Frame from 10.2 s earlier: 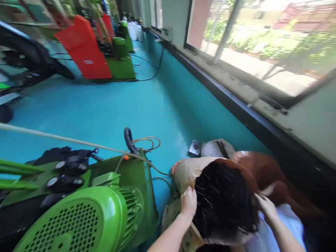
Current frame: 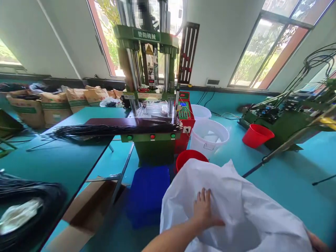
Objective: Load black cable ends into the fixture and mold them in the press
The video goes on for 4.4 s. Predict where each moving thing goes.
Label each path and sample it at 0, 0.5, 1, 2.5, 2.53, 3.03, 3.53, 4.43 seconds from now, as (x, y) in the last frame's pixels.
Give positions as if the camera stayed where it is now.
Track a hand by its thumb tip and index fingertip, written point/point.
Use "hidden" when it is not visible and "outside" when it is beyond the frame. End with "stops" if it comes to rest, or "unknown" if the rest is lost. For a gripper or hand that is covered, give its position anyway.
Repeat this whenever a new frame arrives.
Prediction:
large white bag: (231, 210) (229, 178) (228, 157) (210, 177) (210, 177) (202, 170) (196, 165) (192, 177)

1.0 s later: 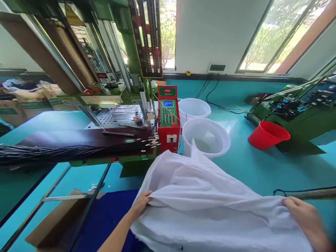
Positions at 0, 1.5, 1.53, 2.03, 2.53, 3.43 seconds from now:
large white bag: (215, 206) (189, 226) (189, 225) (184, 202) (180, 188) (182, 190)
left hand: (155, 197)/(157, 197) (139, 178)/(136, 180) (139, 179)/(136, 180) unknown

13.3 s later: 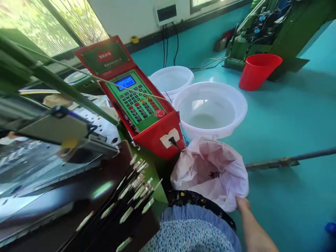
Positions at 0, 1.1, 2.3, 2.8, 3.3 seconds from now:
bundle of black cables: (108, 217) (108, 217) (108, 217) (108, 217) outside

